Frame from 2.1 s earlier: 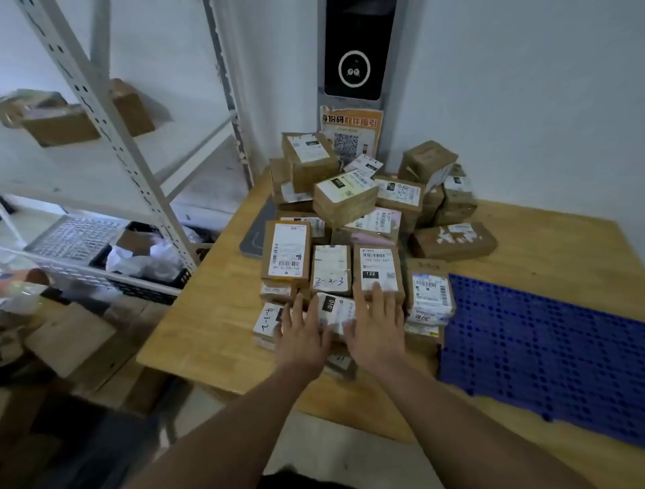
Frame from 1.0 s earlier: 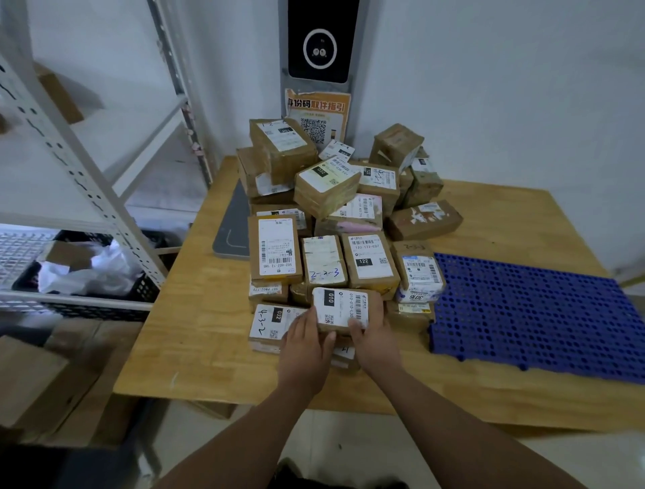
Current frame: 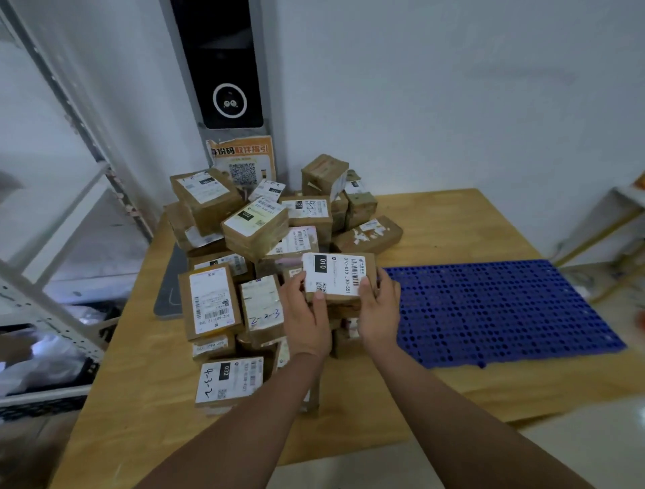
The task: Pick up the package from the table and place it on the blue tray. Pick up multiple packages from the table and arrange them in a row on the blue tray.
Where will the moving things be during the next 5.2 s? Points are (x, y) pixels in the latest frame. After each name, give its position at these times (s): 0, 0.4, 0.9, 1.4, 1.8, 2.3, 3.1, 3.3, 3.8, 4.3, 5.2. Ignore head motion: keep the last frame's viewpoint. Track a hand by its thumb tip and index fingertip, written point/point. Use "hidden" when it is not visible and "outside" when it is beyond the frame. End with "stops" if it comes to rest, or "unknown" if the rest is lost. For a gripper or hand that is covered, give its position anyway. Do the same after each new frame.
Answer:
cardboard box labeled 010: (339, 276) (431, 263) (501, 272) (535, 275) (554, 265) (545, 267) stops
cardboard box labeled 122: (311, 291) (311, 291) (311, 291) (311, 291) (311, 291) (311, 291) (311, 291) (311, 291) (311, 291) (311, 289) (350, 278)
cardboard box with blue-and-white label: (359, 292) (359, 292) (359, 292) (359, 292) (359, 292) (359, 292) (359, 292) (359, 292) (359, 291) (357, 294) (402, 284)
left hand: (317, 287)/(305, 271) (420, 273)/(405, 254) (498, 284)/(472, 262) (538, 290)/(516, 265) (563, 276)/(536, 259) (559, 282)/(527, 264) (431, 269)/(411, 248) (391, 289)/(373, 269) (335, 298)/(305, 289) (345, 299)/(303, 290) (386, 295)/(361, 285)
right hand: (366, 275)/(378, 267) (460, 263)/(470, 253) (525, 265)/(531, 264) (567, 268)/(570, 272) (582, 264)/(580, 262) (570, 261)/(575, 256) (431, 261)/(430, 239) (388, 271)/(387, 246) (366, 285)/(373, 276) (360, 292)/(361, 286) (415, 279)/(409, 277)

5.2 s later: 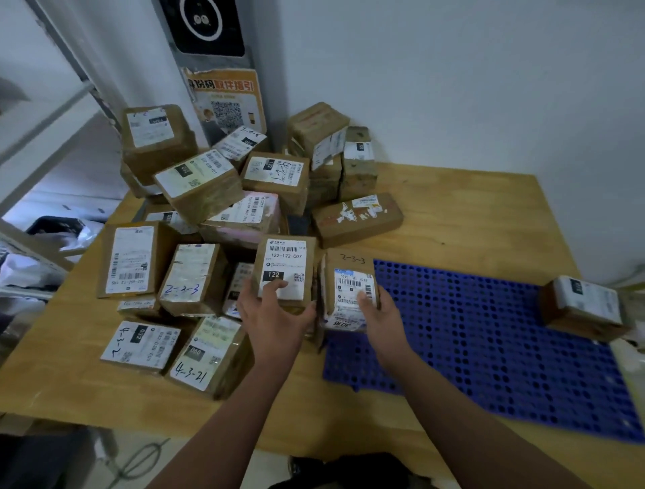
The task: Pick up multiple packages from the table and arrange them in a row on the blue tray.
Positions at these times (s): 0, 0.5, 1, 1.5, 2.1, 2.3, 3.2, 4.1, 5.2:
cardboard box labeled 122: (284, 270) (424, 296) (530, 339) (571, 368) (608, 389) (608, 389) (600, 384) (605, 380) (605, 380)
cardboard box with blue-and-white label: (349, 290) (481, 324) (616, 379) outside outside outside outside outside outside
left hand: (315, 303)/(287, 283) (442, 338)/(419, 311) (543, 383)/(520, 358) (582, 417)/(550, 384) (598, 404)/(553, 360) (599, 404)/(547, 355) (579, 381)/(521, 345) (581, 309)/(552, 293) (587, 297)/(567, 283)
right hand: (361, 291)/(359, 285) (490, 327)/(483, 320) (616, 384)/(610, 374) outside outside outside (642, 395)/(640, 383) (628, 309)/(627, 303) (618, 313)/(620, 311)

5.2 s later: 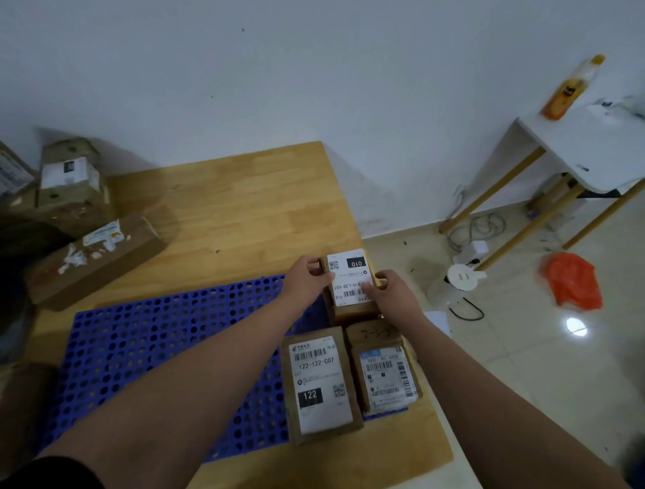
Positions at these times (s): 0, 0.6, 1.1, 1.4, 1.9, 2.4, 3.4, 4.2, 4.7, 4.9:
cardboard box with yellow-edged white label: hidden hidden hidden outside outside outside outside (23, 345) (202, 292) (210, 298)
cardboard box marked 2-2-3: hidden hidden hidden outside outside outside outside (131, 333) (264, 294) (266, 299)
left hand: (334, 275)/(321, 262) (285, 292)/(280, 286) (213, 327)/(200, 309) (78, 390)/(68, 358) outside outside outside outside (187, 307)/(169, 300) (197, 310)/(184, 304)
right hand: (362, 282)/(374, 275) (371, 288)/(377, 278) (292, 285)/(308, 253) (156, 333)/(172, 293) outside outside outside (132, 322)/(155, 316) (264, 291)/(281, 270) (274, 292)/(282, 279)

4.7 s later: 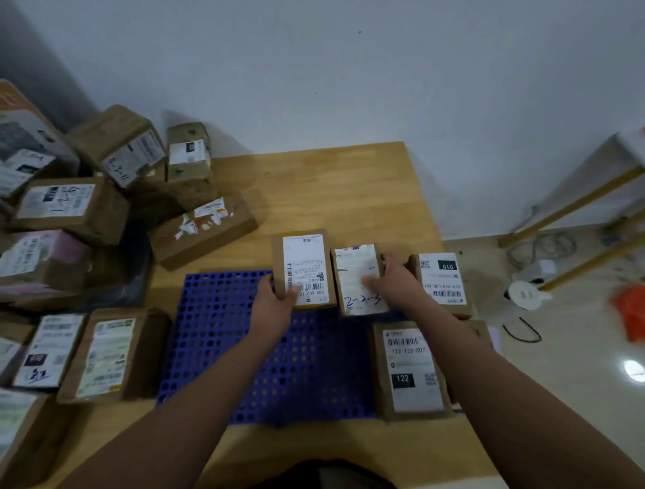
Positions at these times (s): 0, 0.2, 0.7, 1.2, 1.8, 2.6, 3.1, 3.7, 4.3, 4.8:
cardboard box with yellow-edged white label: (304, 270) (307, 277) (323, 288) (336, 291) (338, 289) (338, 283) stops
cardboard box marked 2-2-3: (359, 280) (359, 285) (387, 283) stops
left hand: (296, 282)/(276, 273) (299, 285)/(284, 279) (314, 296)/(300, 286) (332, 299)/(311, 288) (332, 296)/(310, 294) (298, 291)/(283, 287) (214, 300)/(208, 286) (40, 380)/(50, 348) (27, 405)/outside (10, 422)/outside
right hand: (363, 277)/(375, 260) (369, 280)/(373, 269) (428, 275)/(458, 264) (423, 276)/(448, 269) (409, 275)/(431, 248) (398, 274)/(413, 249) (315, 274)/(334, 247) (130, 324)/(161, 287) (78, 377)/(154, 329) (36, 371)/(65, 326)

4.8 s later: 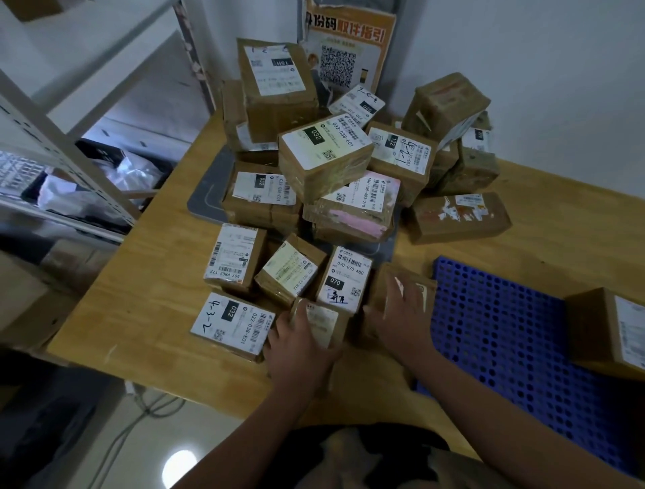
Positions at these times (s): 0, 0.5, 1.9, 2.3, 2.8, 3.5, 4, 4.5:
cardboard box marked 4-3-21: (314, 338) (320, 335) (367, 337) (442, 356) (533, 393) (605, 427) (636, 430) outside
small box marked 4-3-2: (234, 325) (234, 325) (294, 317) (376, 333) (474, 365) (530, 390) (540, 389) (530, 402)
left hand: (346, 341)/(300, 298) (319, 306)/(291, 287) (311, 358)/(321, 295) (396, 384)/(415, 320) (514, 424)/(514, 359) (577, 443)/(586, 388) (586, 439)/(597, 385) (591, 401)/(541, 345)
right hand: (366, 304)/(387, 272) (340, 310)/(335, 301) (396, 325)/(395, 303) (479, 343)/(470, 330) (568, 398)/(561, 374) (641, 435)/(643, 414) (602, 460)/(625, 415) (607, 460)/(631, 415)

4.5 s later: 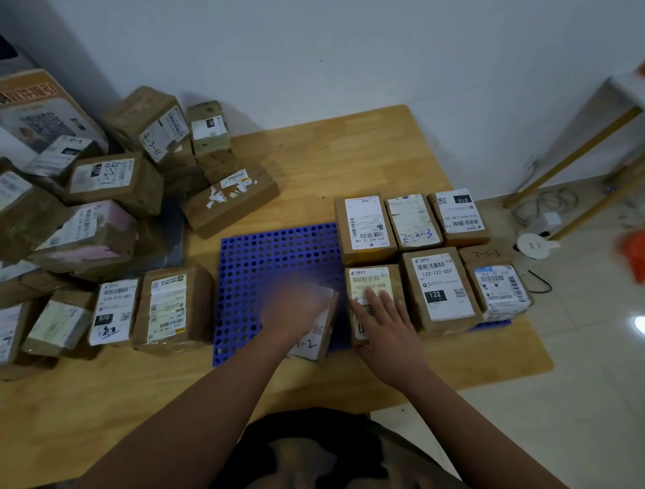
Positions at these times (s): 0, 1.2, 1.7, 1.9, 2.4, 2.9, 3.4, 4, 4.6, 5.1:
small box marked 4-3-2: (310, 323) (326, 309) (333, 309) stops
small box with pale green label: (61, 324) (61, 324) (61, 324) (61, 324) (61, 324) (61, 324) (62, 320) (66, 316) (71, 328) (64, 342)
small box labeled 070: (115, 312) (115, 312) (115, 312) (115, 312) (115, 312) (114, 310) (119, 309) (124, 311) (128, 308) (124, 314)
left hand: (330, 297)/(291, 272) (306, 297)/(286, 282) (215, 309)/(205, 292) (170, 322)/(164, 303) (101, 338)/(96, 317) (69, 333)/(64, 312) (84, 345)/(78, 321) (83, 329)/(65, 309) (81, 342)/(62, 321) (84, 356)/(57, 334)
right hand: (354, 339)/(354, 292) (327, 326)/(330, 282) (261, 316)/(263, 280) (225, 320)/(228, 285) (148, 329)/(147, 293) (103, 326)/(112, 288) (90, 332)/(105, 293) (87, 334)/(118, 290) (74, 341)/(118, 294) (78, 348)/(113, 294)

